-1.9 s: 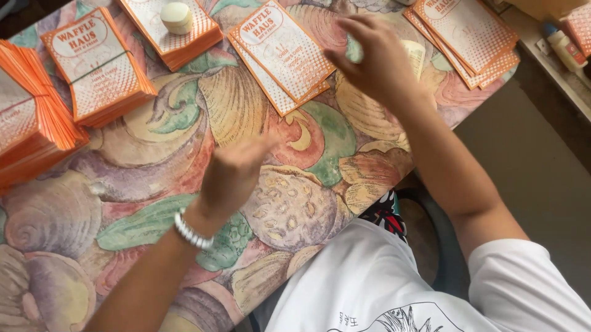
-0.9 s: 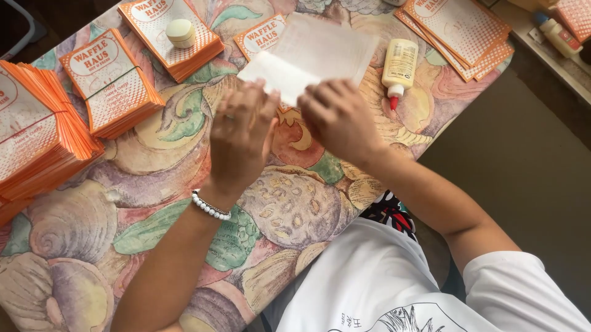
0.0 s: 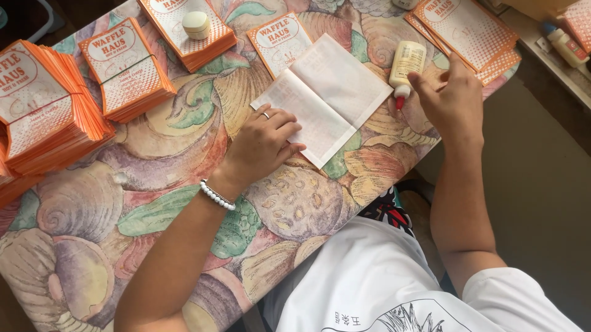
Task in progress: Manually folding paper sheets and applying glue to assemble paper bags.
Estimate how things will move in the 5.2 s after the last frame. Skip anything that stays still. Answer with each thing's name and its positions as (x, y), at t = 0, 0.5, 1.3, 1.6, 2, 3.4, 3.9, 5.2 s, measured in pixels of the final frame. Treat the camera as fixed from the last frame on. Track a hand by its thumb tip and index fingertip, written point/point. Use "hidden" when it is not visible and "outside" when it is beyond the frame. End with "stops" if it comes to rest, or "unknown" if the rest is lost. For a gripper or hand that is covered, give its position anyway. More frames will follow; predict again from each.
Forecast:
glue bottle with red tip: (407, 68) (404, 69) (459, 61) (379, 99) (375, 122) (372, 126) (384, 115) (358, 142)
left hand: (305, 148)/(297, 131) (306, 149)/(317, 124) (312, 153)/(324, 127) (310, 151)/(328, 133) (314, 156)/(327, 132) (317, 159)/(328, 131) stops
right hand: (407, 73)/(446, 54) (389, 67)/(406, 61) (442, 60)/(436, 63) (368, 100)/(366, 93) (350, 133)/(363, 113) (351, 129)/(362, 119) (368, 109)/(377, 112) (343, 143)/(352, 135)

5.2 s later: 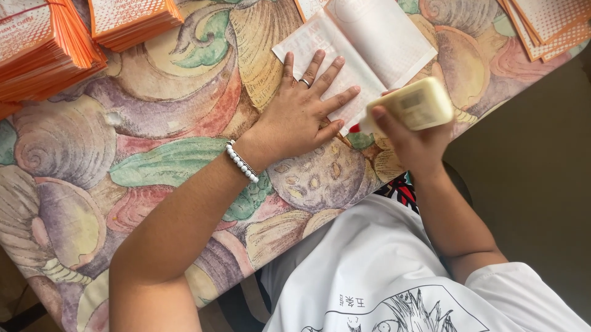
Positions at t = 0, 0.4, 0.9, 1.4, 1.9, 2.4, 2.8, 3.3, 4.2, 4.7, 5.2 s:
orange and white Waffle Haus paper bag: (355, 57) (356, 56) (332, 77) (326, 70) (329, 52) (329, 56) (328, 54) (328, 56) stops
glue bottle with red tip: (410, 107) (474, 74) (485, 80) (489, 81) (434, 97) (397, 109) (379, 117) (379, 117) (430, 81) (440, 73) (449, 65)
left hand: (347, 123)/(360, 87) (349, 123)/(361, 80) (326, 136)/(337, 110) (310, 123)/(333, 106) (340, 115)/(354, 88) (341, 124)/(353, 87) stops
right hand: (377, 108)/(389, 100) (446, 64)/(463, 69) (467, 69)/(465, 69) (472, 69)/(466, 67) (399, 96)/(421, 75) (368, 110)/(389, 87) (354, 119)/(365, 107) (356, 119)/(366, 107) (403, 75)/(419, 76) (415, 66)/(437, 66) (427, 56)/(447, 57)

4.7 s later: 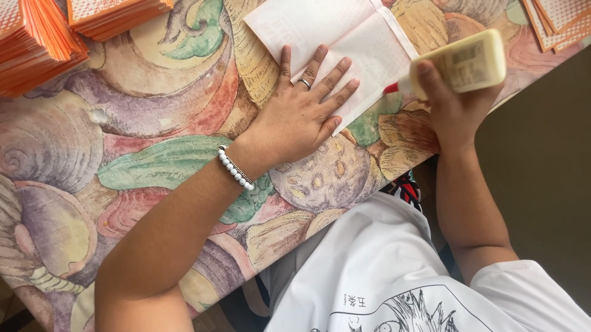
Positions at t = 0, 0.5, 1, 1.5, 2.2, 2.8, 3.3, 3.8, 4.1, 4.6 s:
orange and white Waffle Haus paper bag: (331, 50) (332, 50) (332, 49) (340, 58) (355, 79) (355, 88) (360, 92) (399, 190) (368, 173) (403, 82)
glue bottle with red tip: (454, 66) (464, 58) (499, 35) (486, 11) (494, 11) stops
left hand: (345, 121)/(360, 80) (345, 121)/(360, 80) (346, 120)/(360, 81) (345, 120)/(357, 99) (339, 129)/(348, 128) (335, 130)/(349, 135) (340, 136)/(348, 131) (307, 29)/(336, 78) (360, 127)/(375, 125) (349, 99)/(348, 83)
right hand: (425, 58)/(448, 58) (437, 47)/(459, 49) (470, 26)/(504, 32) (459, 6)/outside (377, 70)/(423, 10) (408, 67)/(445, 8) (377, 81)/(388, 61) (430, 144)/(434, 140) (409, 142)/(400, 136) (454, 89)/outside

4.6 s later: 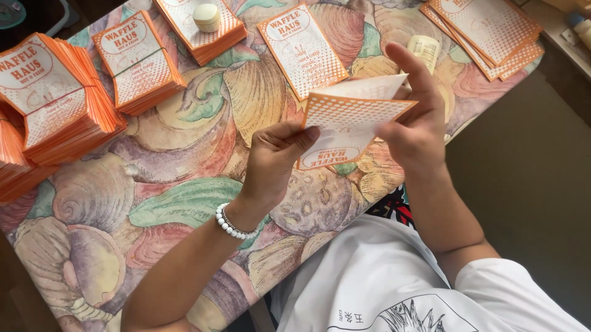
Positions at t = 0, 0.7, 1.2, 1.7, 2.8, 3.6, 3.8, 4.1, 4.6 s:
orange and white Waffle Haus paper bag: (353, 120) (348, 133) (346, 133) (340, 132) (312, 106) (344, 127) (344, 126) (347, 124) (346, 129)
left hand: (316, 137)/(313, 124) (317, 134)/(320, 124) (310, 130)/(310, 119) (306, 127)/(303, 121) (246, 110)/(250, 100) (301, 123)/(298, 119) (296, 119)/(296, 114) (294, 118)/(296, 115) (290, 117)/(294, 113)
right hand: (384, 121)/(391, 48) (365, 127)/(400, 80) (377, 118)/(420, 70) (370, 110)/(398, 72) (348, 144)/(359, 95) (393, 115)/(440, 62) (397, 114)/(444, 56) (404, 99)/(452, 49) (399, 98)/(431, 51)

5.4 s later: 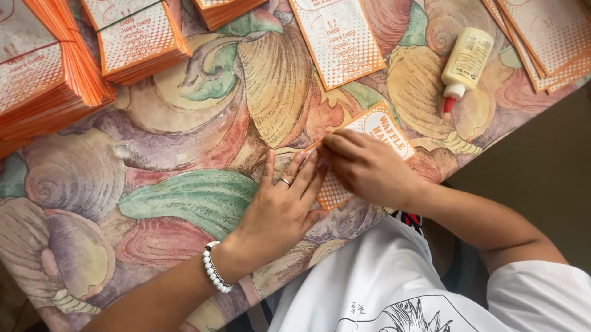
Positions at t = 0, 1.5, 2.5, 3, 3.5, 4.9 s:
orange and white Waffle Haus paper bag: (360, 155) (345, 161) (343, 158) (336, 162) (361, 133) (547, 31)
left hand: (332, 213)/(326, 166) (320, 213)/(318, 172) (325, 204)/(317, 159) (315, 193)/(297, 127) (330, 159)/(328, 158) (328, 91)/(328, 59)
right hand: (328, 165)/(322, 148) (342, 153)/(345, 151) unknown

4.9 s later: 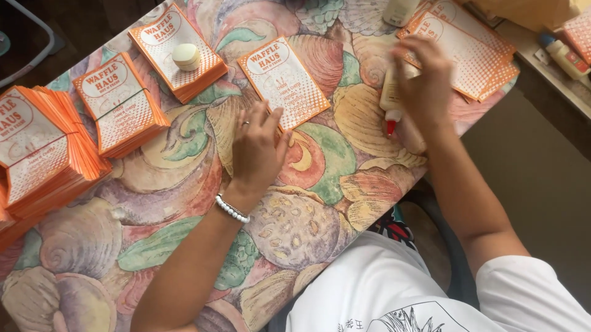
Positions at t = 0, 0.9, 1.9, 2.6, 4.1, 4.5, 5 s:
orange and white Waffle Haus paper bag: (284, 83) (292, 83) (291, 116) (302, 137) (302, 140) (298, 142) (298, 145)
glue bottle with red tip: (394, 92) (394, 92) (394, 92) (392, 91) (355, 168) (335, 188) (348, 179)
left hand: (288, 133)/(281, 109) (306, 149)/(298, 114) (267, 151)/(270, 153) (293, 189)/(296, 164) (301, 198)/(305, 163) stops
right hand: (393, 54)/(393, 46) (314, 104)/(314, 69) (301, 155)/(294, 114) (378, 90)/(424, 59) (331, 176)/(338, 161) (312, 196)/(318, 183) (325, 184)/(333, 174)

